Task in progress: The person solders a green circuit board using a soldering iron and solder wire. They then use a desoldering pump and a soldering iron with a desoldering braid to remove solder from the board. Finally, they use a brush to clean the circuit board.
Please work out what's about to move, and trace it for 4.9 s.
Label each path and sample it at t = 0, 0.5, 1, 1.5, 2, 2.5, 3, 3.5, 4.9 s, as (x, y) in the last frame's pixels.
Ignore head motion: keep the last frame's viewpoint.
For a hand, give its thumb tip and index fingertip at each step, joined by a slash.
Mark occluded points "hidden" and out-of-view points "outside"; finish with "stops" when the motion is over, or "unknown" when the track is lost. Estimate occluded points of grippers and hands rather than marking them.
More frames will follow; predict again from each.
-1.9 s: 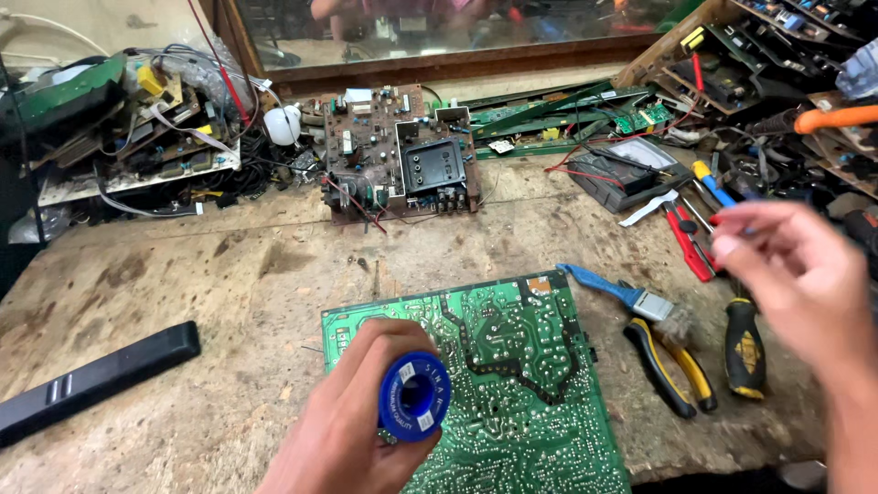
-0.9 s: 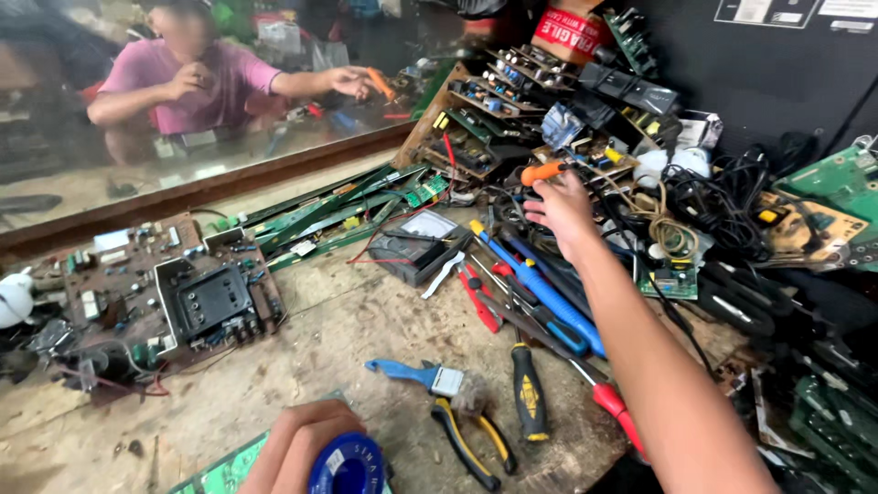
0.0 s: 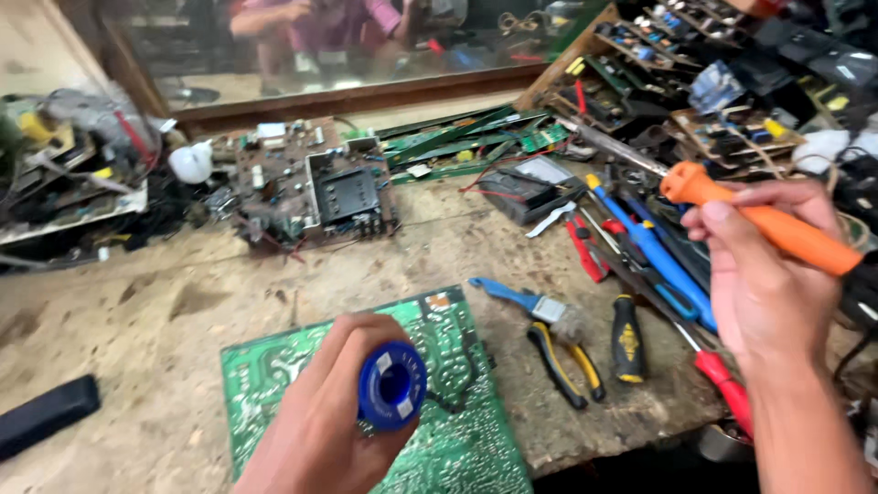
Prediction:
blue solder wire spool: (392, 384) (299, 392) (277, 400) (288, 408) (272, 394) (261, 395) (276, 398) (280, 401) (289, 406)
orange-handled soldering iron: (693, 187) (522, 311) (501, 314) (545, 288) (506, 310) (480, 317) (502, 315) (526, 311) (530, 312)
left hand: (402, 414)/(406, 349) (326, 412)/(307, 366) (307, 413)/(288, 373) (316, 421)/(301, 379) (294, 407)/(283, 369) (280, 410)/(269, 372) (298, 410)/(282, 372) (303, 415)/(293, 374) (308, 421)/(302, 381)
right hand: (712, 208)/(747, 207) (586, 316)/(584, 302) (566, 313)/(565, 304) (603, 298)/(603, 288) (572, 312)/(574, 302) (547, 315)/(549, 307) (568, 311)/(569, 303) (589, 307)/(591, 296) (594, 304)/(593, 295)

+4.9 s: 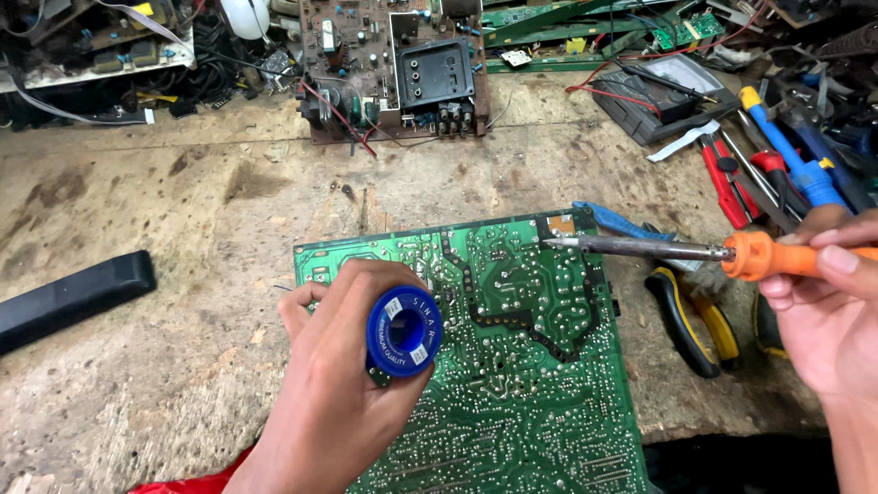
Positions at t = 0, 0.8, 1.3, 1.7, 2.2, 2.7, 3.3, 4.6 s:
blue solder wire spool: (405, 331) (401, 324) (403, 321) (395, 305) (392, 295) (390, 290) (398, 291) (403, 291)
orange-handled soldering iron: (753, 257) (755, 253) (756, 249) (756, 249) (759, 248) (678, 257) (630, 263) (628, 268)
left hand: (425, 352)/(424, 302) (422, 343)/(421, 294) (421, 338)/(420, 289) (406, 330)/(408, 276) (400, 329)/(399, 262) (394, 319)/(397, 261) (394, 327)/(401, 260) (407, 319)/(407, 260)
right hand: (826, 258)/(829, 244) (827, 255)/(832, 246) (829, 253)/(834, 244) (831, 250)/(827, 241) (834, 249)/(830, 242) (744, 280)/(745, 262) (683, 292)/(695, 269) (678, 300)/(694, 274)

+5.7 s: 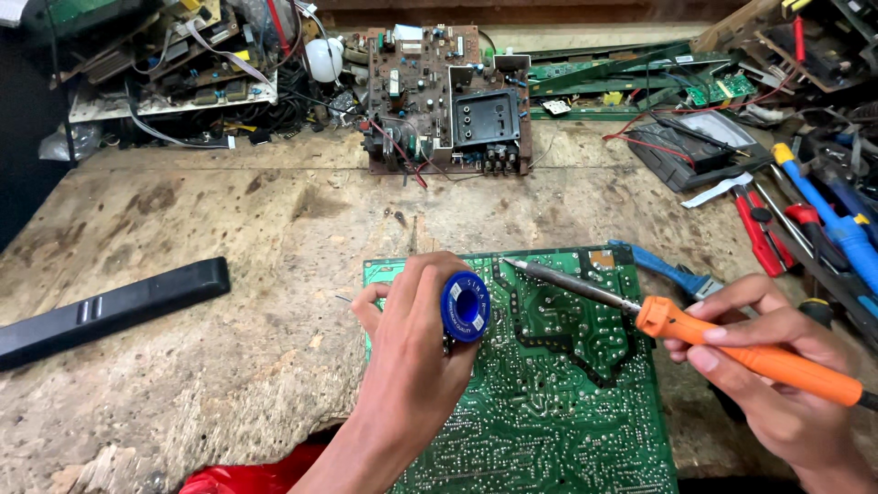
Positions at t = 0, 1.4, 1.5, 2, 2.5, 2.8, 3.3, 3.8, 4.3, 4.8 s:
orange-handled soldering iron: (661, 318) (658, 328) (658, 328) (656, 330) (654, 333) stops
right hand: (702, 360)/(713, 343) (693, 368)/(706, 358) (696, 369)/(707, 359) (692, 373)/(704, 364) (690, 375)/(699, 368) (693, 374)/(705, 371) (693, 378)/(704, 375) (694, 379)/(705, 376) (696, 378)/(704, 375) (688, 382)/(702, 378)

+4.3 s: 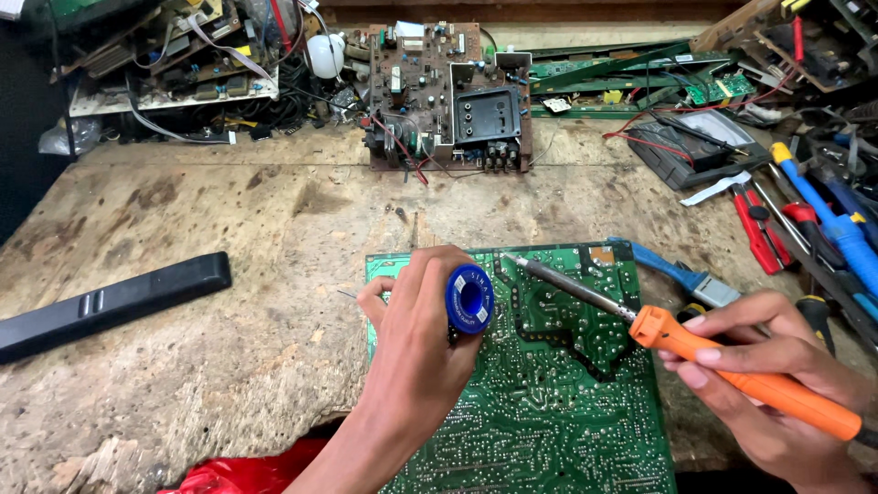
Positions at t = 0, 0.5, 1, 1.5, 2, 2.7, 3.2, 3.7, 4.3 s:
right hand: (695, 366)/(703, 363) (687, 370)/(701, 365) (684, 371)/(698, 366) (690, 369)/(702, 369) (682, 372)/(695, 367) (681, 375)/(695, 371) (682, 375)/(692, 370) (674, 375)/(690, 371) (675, 375)/(689, 370)

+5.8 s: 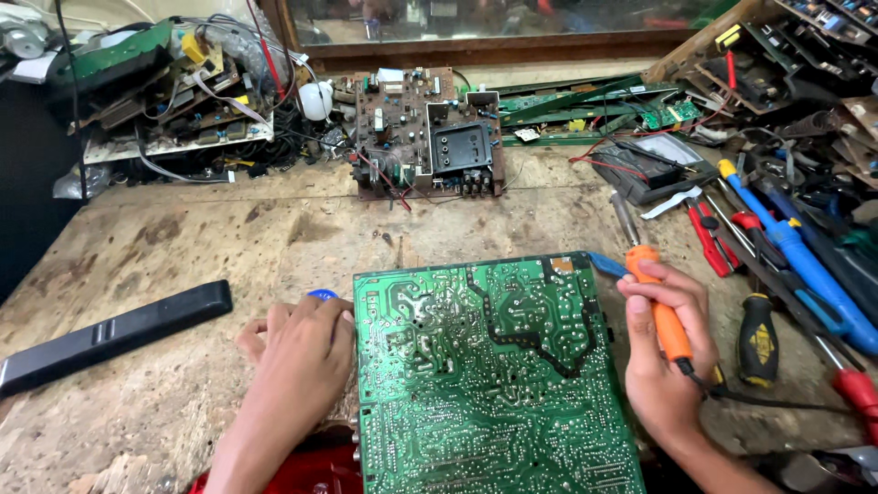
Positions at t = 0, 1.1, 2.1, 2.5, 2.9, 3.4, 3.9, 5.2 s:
orange-handled soldering iron: (643, 265) (667, 229) (637, 259) (643, 257) (652, 264) (623, 225) (630, 208) outside
large green circuit board: (487, 380) (484, 369) (483, 373) (485, 367) (488, 381) (492, 340) (489, 332) (503, 311)
left hand: (341, 319)/(351, 346) (360, 310)/(365, 302) (356, 326)/(358, 338) (356, 337)/(351, 350) (339, 379)/(321, 397) (363, 292)/(365, 303) (369, 282)/(367, 287) (492, 317)/(483, 288)
right hand: (639, 296)/(628, 288) (658, 266)/(652, 254) (600, 292)/(602, 286) (617, 287)/(616, 290) (644, 306)/(646, 323) (598, 248)/(603, 253) (593, 241)/(587, 234) outside

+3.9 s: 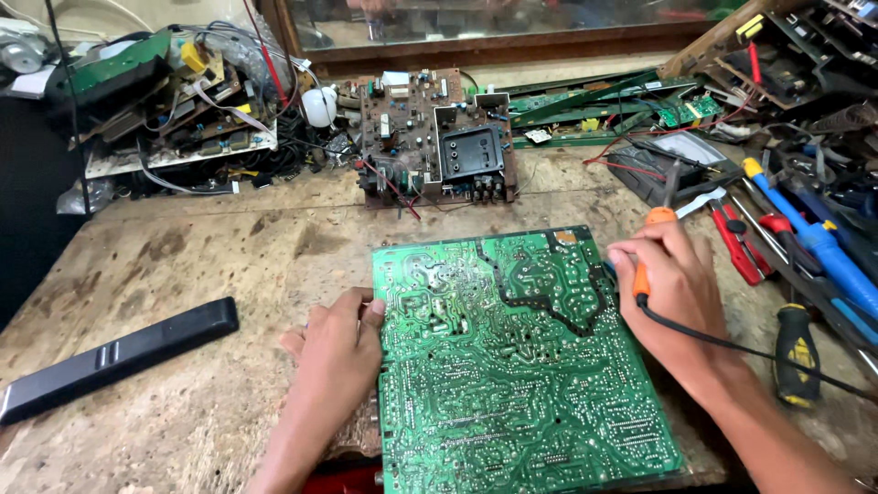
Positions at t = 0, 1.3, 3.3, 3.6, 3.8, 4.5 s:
orange-handled soldering iron: (661, 221) outside outside outside outside (874, 319)
large green circuit board: (508, 354) (514, 334) stops
blue desoldering pump: (831, 255) (831, 255) outside outside (841, 61) (498, 351)
left hand: (379, 304)/(377, 308) (515, 348)/(504, 315) outside outside outside (429, 341)/(428, 325)
right hand: (619, 256)/(613, 249) outside outside outside outside (867, 443)/outside

